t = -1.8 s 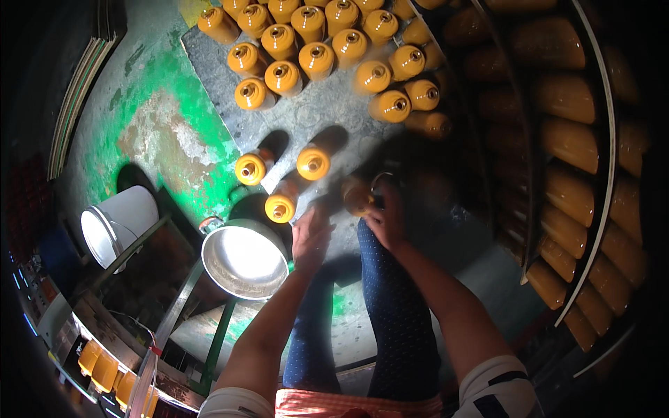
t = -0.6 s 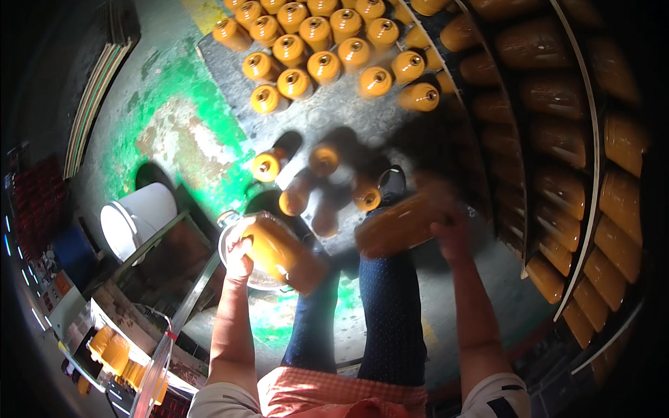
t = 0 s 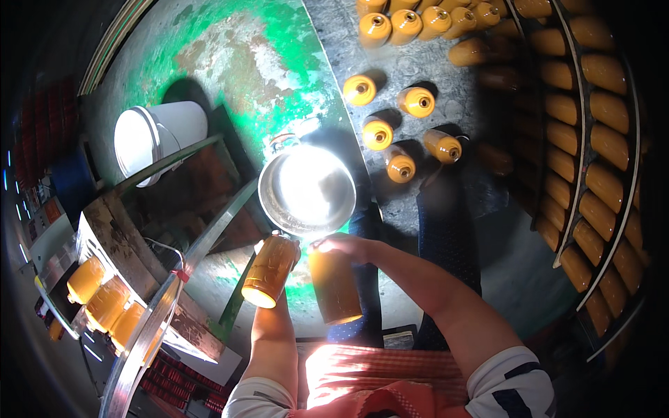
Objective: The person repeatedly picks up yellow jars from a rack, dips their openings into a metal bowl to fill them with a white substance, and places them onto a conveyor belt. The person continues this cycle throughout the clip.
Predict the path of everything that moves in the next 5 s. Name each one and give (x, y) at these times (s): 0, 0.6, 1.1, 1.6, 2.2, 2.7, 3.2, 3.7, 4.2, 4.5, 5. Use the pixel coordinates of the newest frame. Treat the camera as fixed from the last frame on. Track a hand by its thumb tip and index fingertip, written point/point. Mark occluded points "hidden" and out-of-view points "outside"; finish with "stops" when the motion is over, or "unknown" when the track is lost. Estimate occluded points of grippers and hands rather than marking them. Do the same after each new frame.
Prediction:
yellow jar: (270, 270) (265, 272) (302, 221) (465, 90) (452, 97) stops
yellow jar: (336, 284) (344, 301) (463, 198) (494, 127) (484, 129) stops
yellow jar: (469, 52) (469, 52) (469, 52) (469, 52) (469, 52) (467, 55) (298, 234) (268, 277) (269, 272) (272, 265) (327, 176)
yellow jar: (469, 52) (469, 52) (469, 52) (469, 52) (469, 52) (528, 79) (418, 204) (313, 276) (318, 271) (337, 255) (510, 159)
left hand: (259, 239)/(273, 232) (261, 247)/(276, 239) (302, 180)/(316, 173) (465, 109)/(474, 98) (482, 71)/(492, 64) (471, 74)/(481, 63) (288, 194)/(295, 190) (257, 250)/(267, 243) (261, 253)/(273, 243) (276, 243)/(288, 235) (302, 121)/(337, 116)
right hand: (323, 257)/(314, 260) (322, 267)/(309, 273) (492, 174)/(476, 160) (490, 126)/(500, 116) (497, 96)/(507, 77) (516, 108)/(525, 96) (433, 189)/(424, 167) (318, 257)/(305, 246) (320, 244)/(308, 241) (341, 221)/(326, 222) (532, 156)/(529, 140)

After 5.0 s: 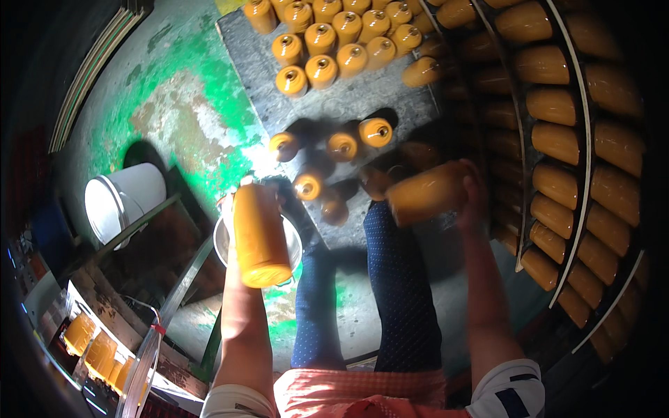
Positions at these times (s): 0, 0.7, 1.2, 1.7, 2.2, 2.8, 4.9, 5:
yellow jar: (260, 235) (369, 96) (361, 104) (361, 104) (361, 104) (361, 104) hidden hidden
yellow jar: (429, 193) (426, 124) (423, 123) (423, 123) (423, 123) (423, 123) hidden hidden
yellow jar: (292, 82) (292, 82) (292, 82) (284, 79) (254, 226) (240, 317) hidden hidden
yellow jar: (422, 72) (422, 72) (422, 72) (419, 74) (391, 209) (289, 319) hidden hidden
left hand: (229, 192)/(259, 181) (378, 110)/(386, 99) (309, 97)/(312, 73) (300, 87)/(292, 69) (222, 225)/(221, 202) (226, 293)/(240, 288) (382, 222)/(388, 216) (382, 223)/(388, 217)
right hand: (460, 180)/(456, 164) (421, 129)/(427, 114) (423, 98)/(427, 80) (421, 73)/(425, 58) (420, 183)/(402, 167) (272, 290)/(262, 296) (416, 219)/(422, 210) (417, 219)/(422, 210)

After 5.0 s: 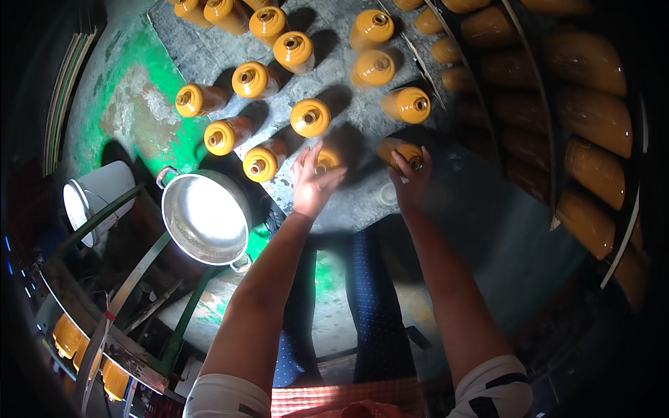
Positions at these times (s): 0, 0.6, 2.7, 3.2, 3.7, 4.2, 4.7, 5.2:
yellow jar: (326, 162) hidden (335, 395) (264, 398) (240, 402) (159, 371) (151, 345) (136, 336)
yellow jar: (400, 155) (404, 150) hidden outside outside outside (134, 411) (115, 393)
yellow jar: (310, 117) (310, 117) outside outside outside (133, 397) (120, 368) (135, 375)
yellow jar: (408, 104) (408, 104) outside outside outside hidden hidden hidden
left hand: (338, 179)/(342, 169) (334, 144)/(313, 116) outside outside outside (137, 410)/(132, 407) (120, 390)/(113, 381) (104, 381)/(99, 376)
right hand: (391, 170)/(395, 155) (415, 124)/(426, 110) outside outside outside/(159, 417) (137, 412)/(131, 407) (112, 393)/(105, 384) (94, 385)/(85, 379)

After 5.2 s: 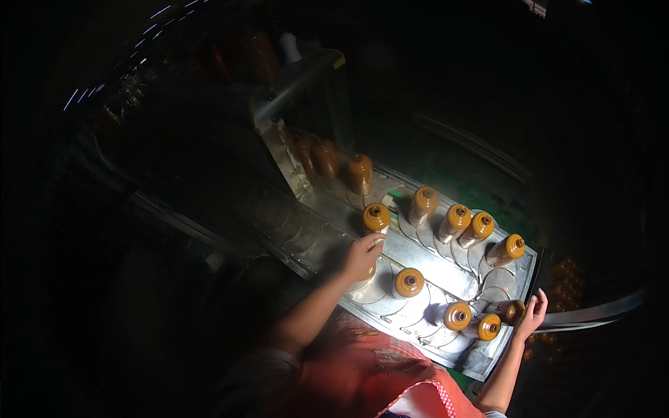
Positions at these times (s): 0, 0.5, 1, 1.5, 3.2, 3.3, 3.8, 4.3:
yellow jar: (363, 274) (423, 309) (423, 309) (423, 309) hidden hidden hidden hidden
yellow jar: (508, 311) (547, 287) (547, 287) (547, 287) hidden hidden hidden hidden
yellow jar: (376, 219) (400, 235) (411, 266) hidden hidden hidden hidden hidden
left hand: (380, 247)/(383, 238) (407, 238)/(395, 215) (413, 266)/(417, 252) (444, 295)/(450, 273) (546, 414)/(547, 412) (549, 406)/(550, 404) (566, 373)/(565, 373) (553, 360)/(552, 359)
right hand: (532, 297)/(537, 290) (511, 299)/(515, 289) (507, 278)/(520, 265) (498, 244)/(506, 236) outside outside outside (569, 376)/(570, 370)

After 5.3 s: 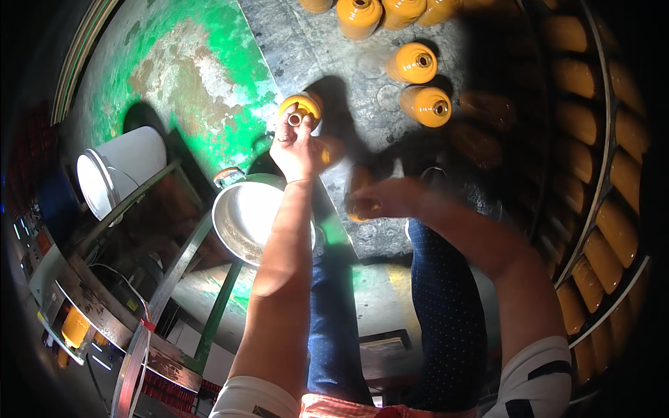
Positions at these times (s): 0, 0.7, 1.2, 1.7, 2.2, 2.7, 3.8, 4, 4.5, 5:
yellow jar: (300, 113) (290, 217) (253, 385) outside (181, 402) (116, 381) hidden hidden hidden hidden
yellow jar: (325, 154) (305, 245) (244, 389) outside (196, 407) (131, 387) hidden hidden hidden hidden
yellow jar: (362, 207) (370, 212) (361, 338) (351, 412) (282, 409) (198, 408) hidden hidden hidden hidden
yellow jar: (363, 183) (367, 196) (401, 380) (347, 400) (255, 395) (171, 389) hidden hidden hidden hidden
yellow jar: hidden hidden hidden hidden hidden (110, 362) (110, 362) (110, 362) (120, 369) (76, 336)
left hand: (308, 120)/(296, 108) (282, 247)/(276, 230) (251, 412)/(248, 403) outside (184, 414)/(177, 408) (120, 392)/(115, 388) (65, 309)/(61, 304) (91, 339)/(87, 334) (129, 369)/(122, 363) (111, 371)/(103, 366)
right hand: (364, 214)/(358, 202) (373, 236)/(372, 229) outside outside outside (174, 415)/(169, 415) (64, 328)/(59, 320) (61, 325)/(55, 319) (126, 368)/(116, 361) (67, 333)/(63, 327)

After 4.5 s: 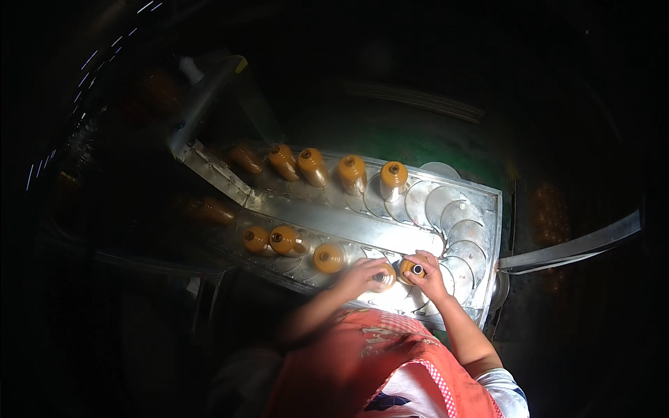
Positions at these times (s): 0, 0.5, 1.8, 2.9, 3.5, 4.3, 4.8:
yellow jar: (412, 271) (451, 197) hidden hidden hidden hidden hidden
left hand: (382, 288)/(386, 272) (377, 260)/(370, 243) (500, 305)/(506, 296) (562, 283)/(561, 283) (572, 232)/(571, 233) (532, 224)/(530, 225) (515, 139)/(512, 141)
right hand: (407, 278)/(409, 260) (459, 185)/(459, 179) (542, 329)/(545, 323) (530, 369)/(526, 369) (586, 251)/(585, 246) (564, 175)/(560, 169) (528, 122)/(523, 118)

